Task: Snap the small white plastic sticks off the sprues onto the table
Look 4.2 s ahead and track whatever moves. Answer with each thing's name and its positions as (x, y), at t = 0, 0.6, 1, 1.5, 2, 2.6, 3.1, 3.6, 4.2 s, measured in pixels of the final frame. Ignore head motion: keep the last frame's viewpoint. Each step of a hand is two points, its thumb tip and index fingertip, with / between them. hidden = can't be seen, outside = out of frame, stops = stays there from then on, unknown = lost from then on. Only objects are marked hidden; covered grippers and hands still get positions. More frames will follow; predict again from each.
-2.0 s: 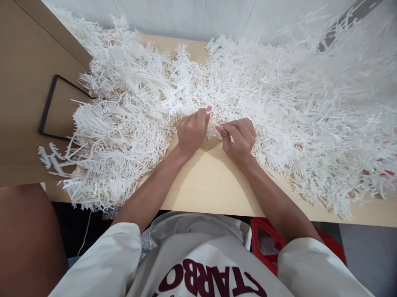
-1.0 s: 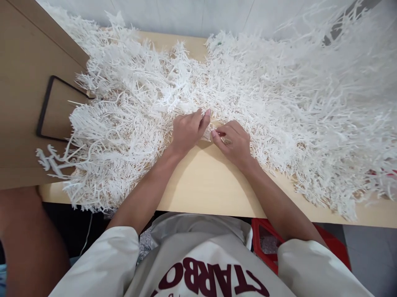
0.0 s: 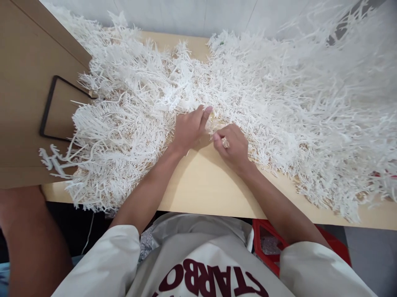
right hand: (215, 139)/(214, 142) (212, 133)/(220, 141) (215, 129)/(217, 125) (217, 131)/(217, 134) (218, 130)/(215, 133) (218, 136)/(219, 141) (217, 138)/(217, 127) (215, 139)/(222, 149) (215, 134)/(219, 118)

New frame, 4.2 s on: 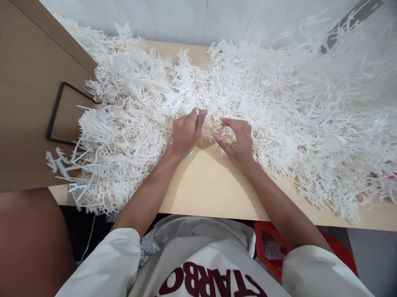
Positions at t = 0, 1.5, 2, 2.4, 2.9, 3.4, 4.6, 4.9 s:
white branched plastic sprue: (206, 122) (204, 120) (206, 125) (190, 118) (207, 124) (206, 125) (215, 126) (210, 122)
left hand: (205, 112)/(202, 119) (221, 119)/(217, 121) (223, 123)/(216, 127) (205, 105)/(202, 111) (226, 125)/(222, 126) (217, 121)/(217, 128) (224, 132)/(226, 115) (217, 127)/(217, 125)
right hand: (215, 137)/(219, 121) (222, 134)/(225, 145) (212, 147)/(220, 156) (203, 155)/(211, 161) (224, 131)/(224, 136) (212, 142)/(218, 154) (220, 131)/(218, 132) (221, 131)/(217, 130)

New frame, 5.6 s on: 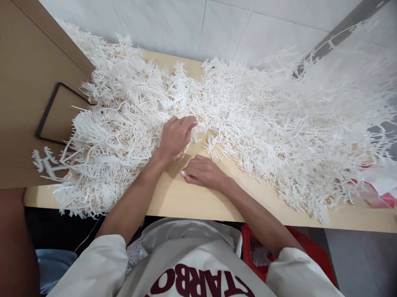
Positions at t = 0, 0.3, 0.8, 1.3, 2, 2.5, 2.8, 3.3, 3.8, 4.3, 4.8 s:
white branched plastic sprue: (195, 132) (210, 136) (211, 144) (212, 145) (212, 146) (212, 139) (209, 142) (207, 135) (207, 137) (207, 137) (198, 125)
left hand: (196, 124)/(199, 126) (209, 135)/(210, 138) (206, 140)/(211, 145) (203, 140)/(212, 142) (207, 142)/(214, 145) (207, 138)/(212, 137) (205, 139)/(211, 140) (205, 133)/(207, 134) (202, 130)/(204, 133) (206, 135)/(205, 137) (199, 126)/(200, 129)
right hand: (188, 170)/(194, 174) (213, 139)/(213, 136) (218, 146)/(224, 155) (219, 147)/(224, 157) (218, 150)/(225, 163) (217, 144)/(223, 153) (214, 151)/(220, 162) (213, 147)/(212, 139) (212, 152)/(223, 163) (214, 142)/(215, 146) (206, 166)/(210, 174)

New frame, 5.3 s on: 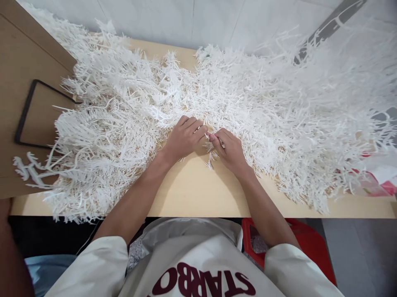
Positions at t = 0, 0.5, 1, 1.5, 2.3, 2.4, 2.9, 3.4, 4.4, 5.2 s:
white branched plastic sprue: (204, 132) (194, 122) (218, 126) (215, 125) (217, 122) (217, 123) (228, 119) hidden hidden hidden
white branched plastic sprue: hidden hidden hidden hidden hidden hidden (181, 114) (213, 134) (210, 137) (213, 134)
left hand: (205, 132)/(204, 132) (195, 119)/(194, 120) (213, 135)/(220, 116) (209, 136)/(215, 127) (209, 132)/(208, 125) (207, 128)/(207, 124) (172, 107)/(183, 105) (217, 138)/(210, 134) (202, 131)/(212, 129) (197, 132)/(207, 135)
right hand: (211, 137)/(210, 142) (200, 164)/(201, 167) (229, 127)/(224, 130) (218, 133)/(238, 106) (233, 126)/(241, 106) (220, 133)/(229, 110) (228, 128)/(245, 108) (212, 138)/(212, 130) (213, 138)/(211, 143) (210, 144)/(221, 152)

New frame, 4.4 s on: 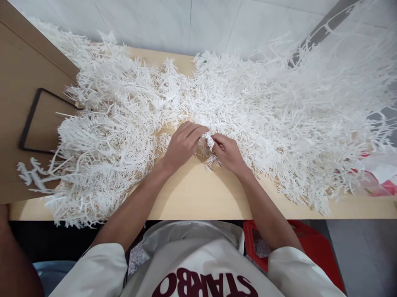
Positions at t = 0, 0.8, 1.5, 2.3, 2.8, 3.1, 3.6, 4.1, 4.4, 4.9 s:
white branched plastic sprue: (208, 139) (210, 136) (206, 132) (210, 135) (209, 135) (208, 138) (209, 135) (209, 136) stops
left hand: (200, 134)/(209, 132) (195, 135)/(205, 138) (206, 134)/(203, 135) (207, 139)/(206, 137) (206, 139)/(203, 140) (200, 134)/(198, 140) (203, 136)/(204, 135) (205, 140)/(207, 138) (209, 144)/(208, 145) (207, 142)/(206, 144)
right hand: (211, 140)/(209, 146) (208, 146)/(219, 154) (215, 136)/(216, 125) (215, 137)/(212, 133) (213, 141)/(213, 138) (211, 151)/(211, 152) (213, 140)/(211, 134) (213, 141)/(212, 141) (216, 145)/(217, 145) (216, 146)/(214, 144)

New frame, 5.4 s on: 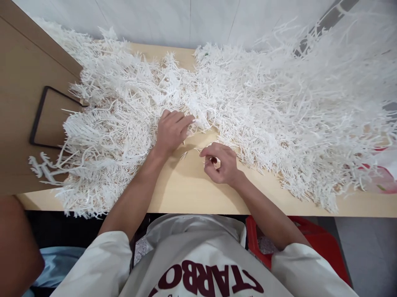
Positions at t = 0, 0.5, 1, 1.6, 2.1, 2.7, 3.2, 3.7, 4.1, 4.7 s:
white branched plastic sprue: (196, 120) (210, 130) (209, 131) (196, 123) (209, 131) (209, 132) (191, 116) (208, 131) (211, 131) (207, 133)
left hand: (193, 123)/(196, 123) (204, 134)/(207, 133) (203, 133)/(206, 132) (192, 122)/(195, 122) (203, 132)/(206, 131) (203, 134)/(206, 134) (186, 117)/(188, 117) (199, 131)/(205, 132) (199, 131)/(206, 132) (196, 127)/(202, 131)
right hand: (211, 158)/(203, 155) (217, 135)/(211, 131) (213, 136)/(210, 132) (208, 146)/(207, 148) (214, 135)/(211, 131) (215, 138)/(214, 139) (216, 143)/(214, 147) (211, 136)/(211, 137) (212, 136)/(212, 132) (211, 140)/(212, 146)

